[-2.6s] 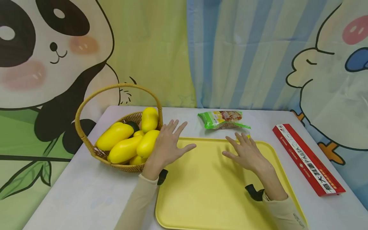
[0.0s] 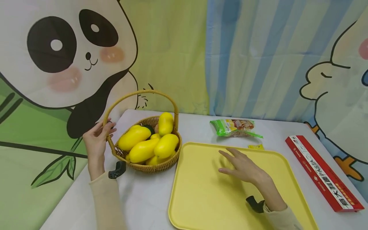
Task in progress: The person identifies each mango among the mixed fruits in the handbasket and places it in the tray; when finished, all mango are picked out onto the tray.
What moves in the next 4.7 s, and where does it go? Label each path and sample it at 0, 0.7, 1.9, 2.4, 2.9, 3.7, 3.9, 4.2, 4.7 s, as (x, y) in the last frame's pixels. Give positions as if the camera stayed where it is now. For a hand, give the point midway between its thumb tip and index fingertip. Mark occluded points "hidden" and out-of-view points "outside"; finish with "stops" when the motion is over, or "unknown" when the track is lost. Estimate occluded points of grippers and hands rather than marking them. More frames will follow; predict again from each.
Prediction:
right hand: (218, 161) (185, 151) (162, 148) (159, 150) (158, 151) (159, 152) (159, 151) (161, 151) (165, 148)

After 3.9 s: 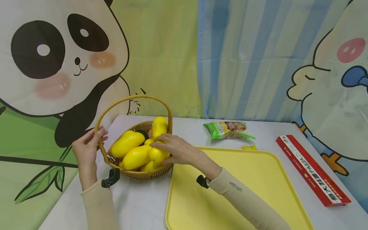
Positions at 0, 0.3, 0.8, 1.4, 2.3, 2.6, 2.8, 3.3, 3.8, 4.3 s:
yellow mango: (160, 152) (161, 151) (165, 149) (174, 145) (183, 146) (184, 147) (185, 149) (186, 152) (188, 156) (188, 158)
right hand: (155, 156) (156, 156) (160, 153) (167, 149) (177, 150) (179, 150) (180, 152) (182, 155) (183, 159) (183, 160)

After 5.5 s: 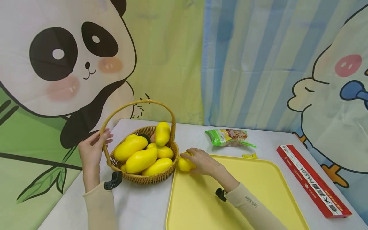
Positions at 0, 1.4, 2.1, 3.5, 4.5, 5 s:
right hand: (184, 165) (157, 154) (144, 161) (137, 164) (135, 159) (134, 161)

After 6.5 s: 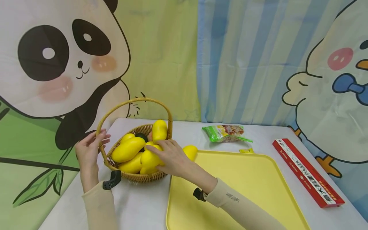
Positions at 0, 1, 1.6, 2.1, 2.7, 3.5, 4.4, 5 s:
yellow mango: (152, 157) (166, 158) (175, 157) (180, 157) (190, 157) (200, 157) stops
right hand: (149, 158) (164, 160) (171, 158) (176, 158) (187, 158) (197, 159) (198, 160) (199, 162)

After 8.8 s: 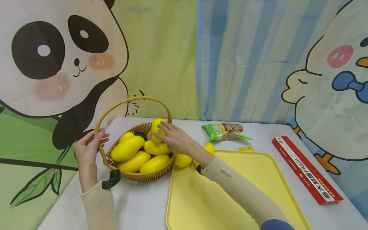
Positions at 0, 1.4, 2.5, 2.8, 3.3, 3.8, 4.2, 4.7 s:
yellow mango: (159, 130) (159, 130) (158, 130) (158, 130) (158, 130) (157, 131) (154, 135) (153, 137)
right hand: (158, 139) (152, 134) (152, 134) (153, 134) (153, 133) (152, 133) (149, 136) (149, 141)

